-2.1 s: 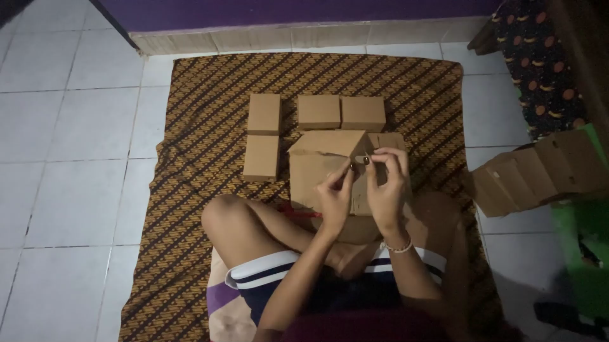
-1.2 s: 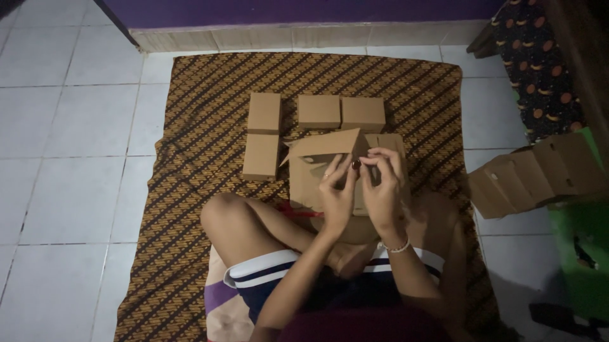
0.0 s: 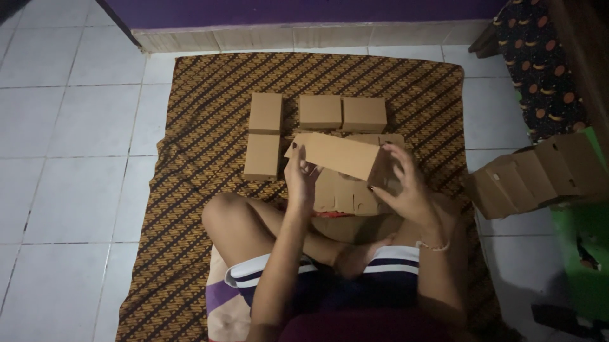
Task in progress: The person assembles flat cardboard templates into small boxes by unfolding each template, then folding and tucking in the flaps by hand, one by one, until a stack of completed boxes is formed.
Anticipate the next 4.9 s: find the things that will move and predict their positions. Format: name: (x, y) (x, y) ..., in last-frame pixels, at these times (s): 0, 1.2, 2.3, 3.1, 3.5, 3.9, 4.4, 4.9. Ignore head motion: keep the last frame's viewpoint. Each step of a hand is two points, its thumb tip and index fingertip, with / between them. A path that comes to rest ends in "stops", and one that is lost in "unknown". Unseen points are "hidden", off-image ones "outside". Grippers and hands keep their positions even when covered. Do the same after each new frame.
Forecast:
brown cardboard box template: (343, 158) (359, 163) (358, 158) (348, 159) (346, 159) (344, 158) (339, 157) (338, 149)
left hand: (298, 149)/(304, 148) (359, 174)/(364, 179) (354, 158)/(363, 158) (366, 164)/(368, 169) (365, 163)/(366, 170) (364, 161)/(365, 171) (359, 163)/(360, 164) (346, 153)/(345, 159)
right hand: (370, 186)/(388, 141) (364, 154)/(373, 155) (381, 161)/(382, 157) (380, 163)/(380, 157) (377, 163)/(380, 159) (377, 165)/(376, 160) (372, 169)/(371, 163) (380, 163)/(373, 143)

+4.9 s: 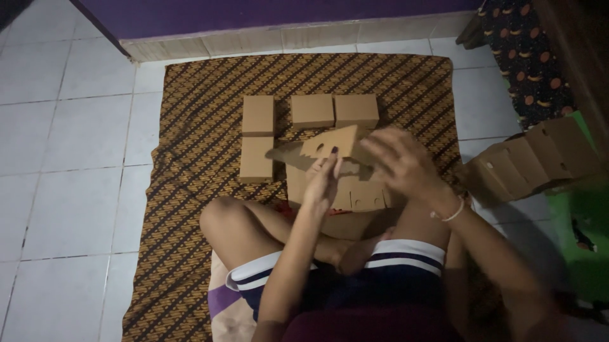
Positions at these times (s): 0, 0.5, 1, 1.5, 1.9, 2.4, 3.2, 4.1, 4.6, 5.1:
brown cardboard box template: (328, 147) (338, 128) (322, 126) (332, 141) (333, 145) (328, 144) (321, 155) (323, 153) (330, 160) (330, 158)
left hand: (337, 152)/(336, 157) (296, 145)/(300, 141) (275, 147)/(282, 140) (286, 162)/(313, 153) (328, 149)/(325, 147) (320, 145)/(317, 149) (355, 162)/(343, 144) (332, 156)/(338, 158) (330, 171)/(332, 175) (331, 160)/(324, 151)
right hand: (370, 159)/(362, 140) (363, 166)/(390, 121) (374, 145)/(373, 127) (373, 140)/(376, 131) (362, 139)/(371, 137) (360, 157)/(363, 158) (351, 144)/(355, 143) (356, 149)/(355, 147) (353, 159)/(352, 158) (351, 162)/(354, 160)

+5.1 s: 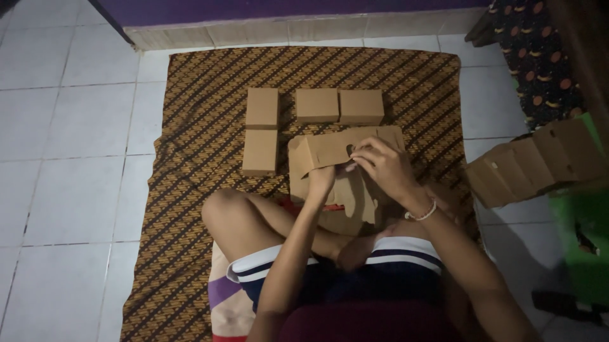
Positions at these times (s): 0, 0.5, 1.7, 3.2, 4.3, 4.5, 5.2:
brown cardboard box template: (333, 154) (337, 154) (330, 146) (340, 157) (342, 165) (337, 159) (332, 153)
left hand: (334, 156)/(327, 147) (342, 162)/(340, 156) (334, 148)/(332, 163) (352, 163)/(349, 163) (361, 160)/(360, 157) (362, 160)/(361, 156) (357, 159)/(358, 158)
right hand: (355, 158)/(357, 157) (358, 158)/(358, 157) (352, 162)/(341, 146) (375, 157)/(374, 156) (371, 156)/(373, 157) (370, 155)/(373, 156) (366, 158)/(371, 159)

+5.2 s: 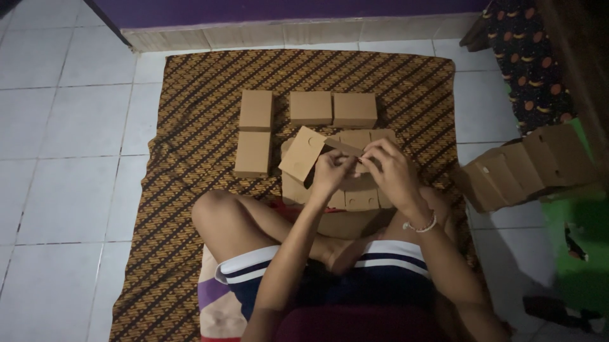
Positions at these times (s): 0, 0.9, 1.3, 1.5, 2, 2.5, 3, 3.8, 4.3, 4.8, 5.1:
brown cardboard box template: (328, 155) (331, 165) (326, 162) (328, 158) (352, 163) (348, 159) (343, 165) (340, 179) (342, 174) (344, 172) (347, 173)
left hand: (353, 162)/(354, 160) (353, 167)/(351, 166) (355, 161)/(347, 164) (354, 161)/(345, 166) (324, 145)/(323, 154) (300, 147)/(301, 146) (290, 144)/(314, 144) (346, 163)/(342, 162) (352, 172)/(344, 168) (350, 172)/(342, 169) (346, 170)/(338, 163)
right hand: (362, 160)/(366, 161) (358, 166)/(360, 167) (353, 169)/(357, 168) (353, 172)/(356, 169) (394, 162)/(390, 141) (389, 159)/(393, 135) (378, 162)/(383, 154) (360, 164)/(360, 162) (370, 156)/(364, 155) (374, 154)/(368, 156) (376, 153)/(369, 153)

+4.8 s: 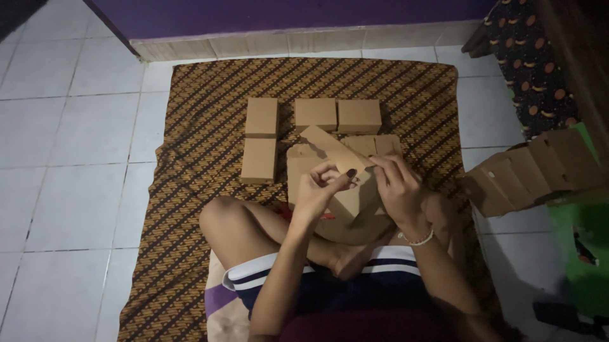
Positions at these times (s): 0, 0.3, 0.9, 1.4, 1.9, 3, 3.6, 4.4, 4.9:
brown cardboard box template: (347, 176) (350, 177) (351, 172) (348, 174) (342, 175) (340, 166) (344, 157) (339, 143) (343, 162)
left hand: (353, 176)/(345, 173) (349, 174)/(341, 167) (355, 166)/(353, 157) (359, 170)/(356, 162) (358, 173)/(356, 163) (357, 171)/(353, 159) (342, 167)/(336, 149) (309, 143)/(306, 140) (344, 154)/(309, 146)
right hand: (376, 158)/(370, 160) (378, 157)/(372, 157) (382, 158)/(389, 162) (379, 158)/(383, 162) (375, 159)/(379, 163) (371, 161)/(375, 165) (350, 172)/(343, 159) (372, 173)/(384, 151) (386, 159)/(378, 151)

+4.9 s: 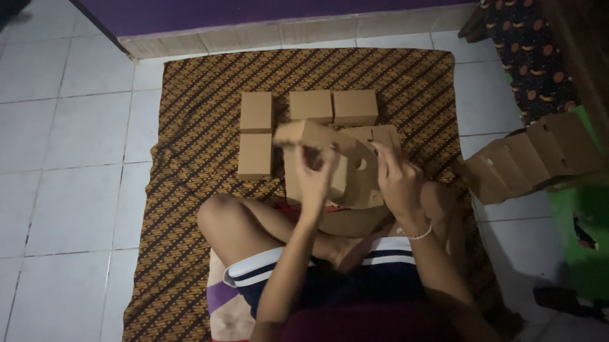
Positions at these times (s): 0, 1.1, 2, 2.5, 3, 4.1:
brown cardboard box template: (338, 157) (354, 181) (363, 186) (352, 177) (342, 176) (329, 166)
left hand: (339, 148)/(303, 141) (364, 173)/(362, 163) (361, 169)/(350, 157) (359, 172)/(347, 153) (344, 167)/(332, 156) (342, 160)/(324, 150)
right hand: (382, 151)/(372, 144) (371, 163)/(368, 154) (385, 150)/(369, 157) (372, 184)/(369, 166) (368, 163)/(364, 155) (363, 159)/(364, 154)

